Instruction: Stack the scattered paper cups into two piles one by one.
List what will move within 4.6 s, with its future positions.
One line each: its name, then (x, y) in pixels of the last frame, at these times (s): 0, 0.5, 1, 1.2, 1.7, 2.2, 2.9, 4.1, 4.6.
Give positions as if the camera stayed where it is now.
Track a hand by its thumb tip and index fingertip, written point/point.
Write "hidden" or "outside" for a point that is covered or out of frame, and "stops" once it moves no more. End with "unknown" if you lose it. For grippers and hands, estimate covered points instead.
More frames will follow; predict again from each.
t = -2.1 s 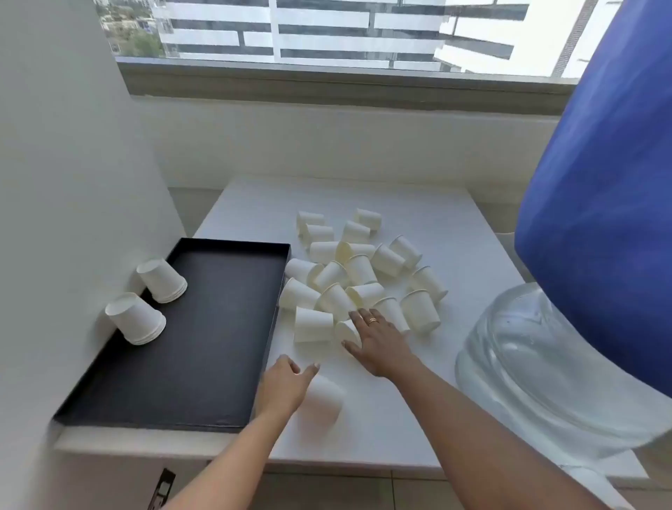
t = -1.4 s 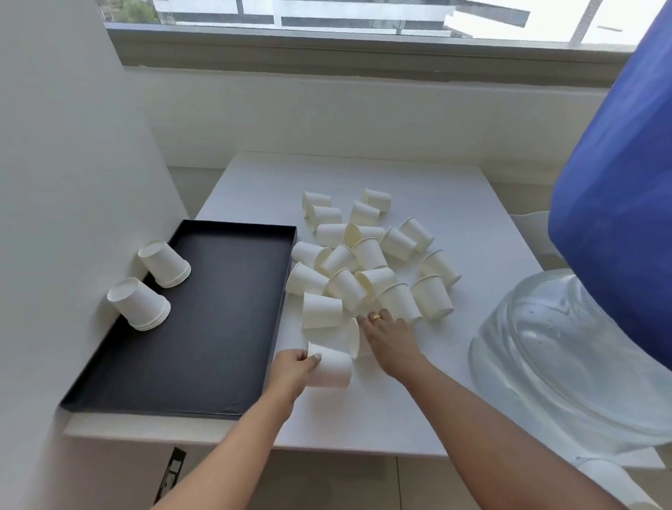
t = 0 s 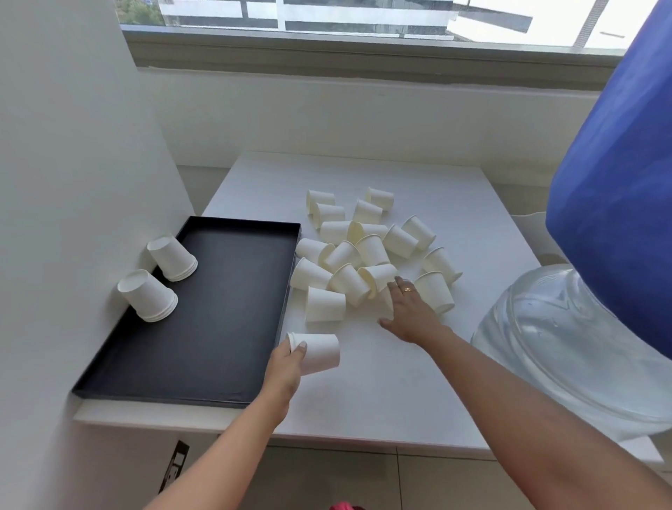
white paper cup stack: (315, 353) (305, 353) (309, 350) (309, 348) (321, 347) (330, 347) (322, 352) (327, 346) (330, 347)
white paper cup: (392, 298) (391, 298) (378, 309) (369, 321) (339, 346) (343, 345) hidden hidden hidden
white paper cup: (435, 291) (435, 291) (435, 291) (435, 291) (435, 291) (435, 291) (428, 288) (357, 342) (345, 347)
left hand: (300, 340)/(303, 335) (289, 340)/(294, 338) (293, 337)/(298, 334) (292, 335)/(298, 333) (310, 330)/(318, 328) (320, 334)/(326, 328) (309, 337)/(313, 335) (320, 332)/(321, 329) (332, 330)/(330, 328)
right hand: (378, 316)/(391, 277) (391, 318)/(397, 278) (380, 325)/(396, 286) (377, 338)/(383, 309) (351, 361)/(343, 327) (335, 353)/(342, 310) (420, 318)/(432, 284) (362, 362)/(355, 327) (339, 366)/(333, 327)

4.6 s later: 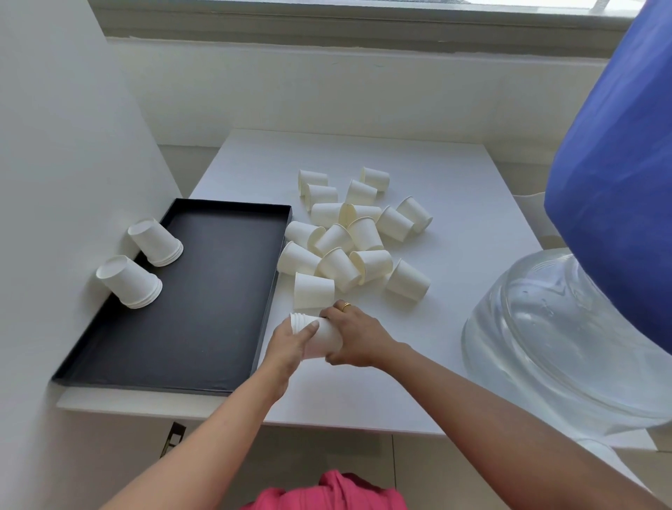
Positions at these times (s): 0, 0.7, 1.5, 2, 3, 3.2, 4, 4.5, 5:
white paper cup stack: (316, 335) (307, 335) (314, 339) (324, 341) (374, 340) (380, 343) (375, 333) (362, 334) (387, 340)
white paper cup: (407, 281) (395, 284) (364, 329) (334, 343) hidden hidden hidden hidden hidden
white paper cup: (314, 291) (314, 291) (314, 291) (314, 291) (309, 284) (308, 284) (336, 311) (351, 331) hidden
left hand: (317, 318)/(316, 315) (293, 319)/(294, 318) (299, 322)/(301, 323) (319, 321)/(324, 320) (302, 293)/(287, 289) (302, 288)/(283, 280) (316, 306)/(317, 310) (347, 333)/(347, 333) (352, 309)/(357, 319)
right hand: (325, 354)/(320, 315) (388, 306)/(402, 264) (369, 346)/(367, 307) (332, 360)/(324, 317) (378, 360)/(379, 317) (384, 362)/(385, 319) (378, 355)/(387, 319) (364, 357)/(370, 316) (387, 362)/(396, 324)

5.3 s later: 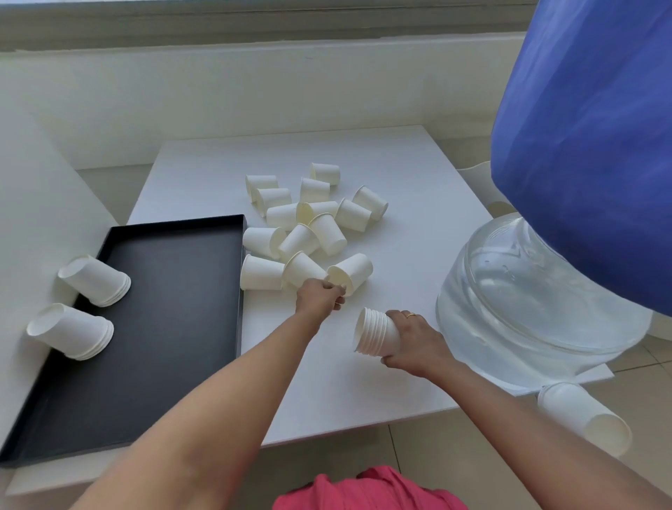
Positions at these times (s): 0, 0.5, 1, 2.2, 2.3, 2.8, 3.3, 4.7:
white paper cup stack: (377, 333) (385, 336) (390, 338) (372, 330) (373, 332) (370, 335) (374, 335) (356, 301)
white paper cup: (351, 273) (357, 262) (366, 266) (380, 359) (382, 362) hidden hidden hidden
left hand: (342, 288)/(343, 295) (352, 271)/(335, 281) (352, 277)/(343, 280) (348, 324)/(349, 321) (349, 327)/(350, 325) (320, 314)/(325, 314) (292, 292)/(294, 293) (298, 260)/(291, 261)
right hand: (383, 354)/(385, 314) (390, 355)/(393, 316) (396, 358)/(399, 319) (372, 357)/(383, 320) (372, 359)/(383, 321) (372, 362)/(381, 324) (378, 361)/(383, 327) (356, 324)/(366, 293)

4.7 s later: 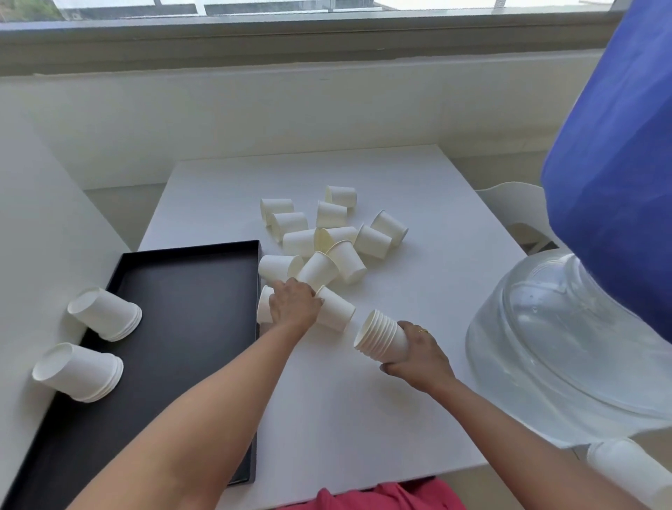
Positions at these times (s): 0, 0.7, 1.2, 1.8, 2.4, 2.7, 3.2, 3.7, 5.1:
white paper cup stack: (381, 338) (394, 332) (378, 330) (375, 326) (372, 328) (366, 329) (361, 332) (365, 337) (371, 335)
white paper cup: (333, 308) (363, 313) (364, 322) hidden hidden hidden hidden hidden hidden
white paper cup: (267, 305) (267, 305) (267, 305) (284, 309) (338, 311) (350, 318) (346, 323) hidden hidden
white paper cup: (316, 271) (316, 271) (316, 271) (316, 271) (316, 271) (316, 271) (316, 271) (323, 272) (323, 300)
left hand: (319, 293)/(310, 293) (346, 312)/(345, 309) (351, 319)/(350, 316) (265, 310)/(264, 310) (317, 305)/(319, 300) (340, 319)/(345, 315) (338, 313)/(342, 322) (315, 267)/(319, 254) (315, 290)/(313, 292)
right hand: (382, 364)/(391, 329) (391, 357)/(402, 324) (380, 357)/(390, 322) (376, 352)/(386, 316) (372, 354)/(382, 316) (370, 357)/(377, 318) (365, 360)/(373, 322) (372, 366)/(377, 326) (374, 364)/(384, 327)

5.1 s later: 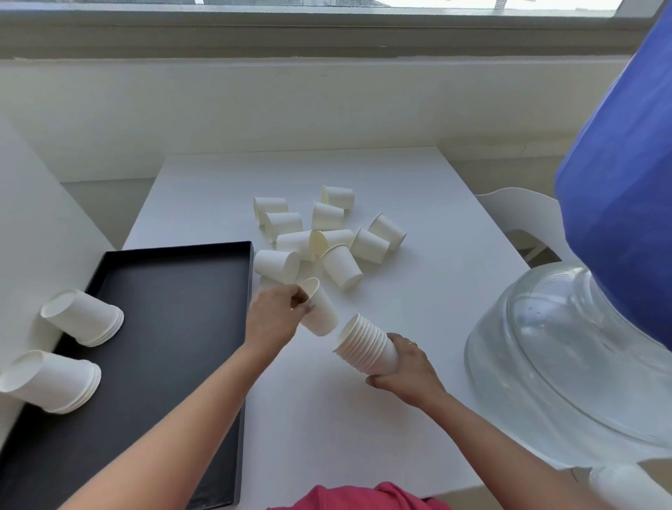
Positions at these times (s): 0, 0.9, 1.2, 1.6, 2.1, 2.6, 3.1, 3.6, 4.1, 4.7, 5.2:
white paper cup stack: (366, 346) (357, 348) (356, 341) (396, 304) (435, 284) (439, 286) (434, 277) stops
white paper cup: (316, 307) (343, 334) hidden hidden hidden hidden hidden hidden hidden hidden hidden
white paper cup: (276, 265) (276, 265) (276, 265) (276, 265) (276, 265) (278, 255) (277, 254) (280, 253) (287, 270) (291, 268) (286, 269)
white paper cup: (341, 267) (341, 267) (341, 267) (341, 267) (341, 267) (341, 267) (341, 267) (337, 263) (336, 275) (322, 255) (305, 263)
left hand: (309, 298)/(305, 299) (341, 338)/(342, 357) (346, 332)/(350, 344) (319, 311)/(319, 303) (283, 298)/(280, 284) (272, 288)/(267, 259) (271, 287)/(270, 251) (274, 282)/(276, 244) (292, 302)/(285, 275) (316, 303)/(295, 277) (315, 300)/(293, 278)
right hand: (368, 377)/(379, 337) (359, 379)/(366, 333) (356, 371)/(369, 331) (377, 335)/(404, 313) (407, 305)/(443, 295) (413, 318)/(445, 316) (347, 308)/(376, 290) (329, 276)/(359, 252) (336, 292)/(356, 277) (302, 277)/(323, 259) (295, 291)/(310, 258)

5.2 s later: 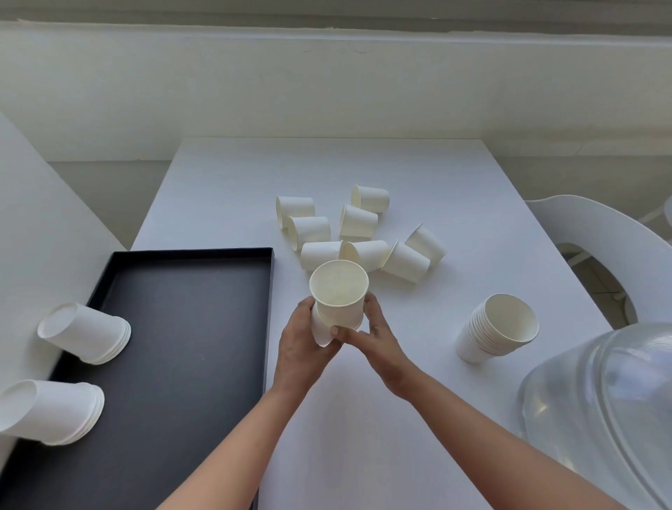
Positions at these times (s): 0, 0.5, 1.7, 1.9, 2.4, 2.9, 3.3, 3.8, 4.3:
white paper cup: (324, 324) (324, 322) (324, 322) (326, 322) (327, 328) (330, 333) (333, 341) (337, 336) (348, 351)
white paper cup: (339, 293) (339, 293) (328, 311) (330, 312) (331, 317) (336, 321) hidden hidden hidden
white paper cup: (406, 263) (406, 263) (392, 262) (390, 271) (384, 310) (371, 284) (345, 310) (341, 317) (354, 337)
white paper cup: (426, 245) (426, 245) (426, 245) (426, 245) (426, 245) (426, 245) (426, 245) (426, 245) (409, 255)
left hand: (347, 332)/(321, 303) (339, 333)/(317, 300) (336, 342)/(311, 311) (338, 341)/(314, 310) (339, 348)/(314, 316) (344, 353)/(317, 318) (353, 352)/(328, 326) (354, 353)/(327, 319) (361, 374)/(338, 339)
right hand: (327, 330)/(343, 284) (331, 305)/(351, 261) (386, 287)/(402, 245) (387, 294)/(402, 257) (381, 325)/(386, 280) (343, 288)/(387, 252) (323, 322)/(356, 282) (349, 294)/(361, 272) (397, 277)/(406, 234)

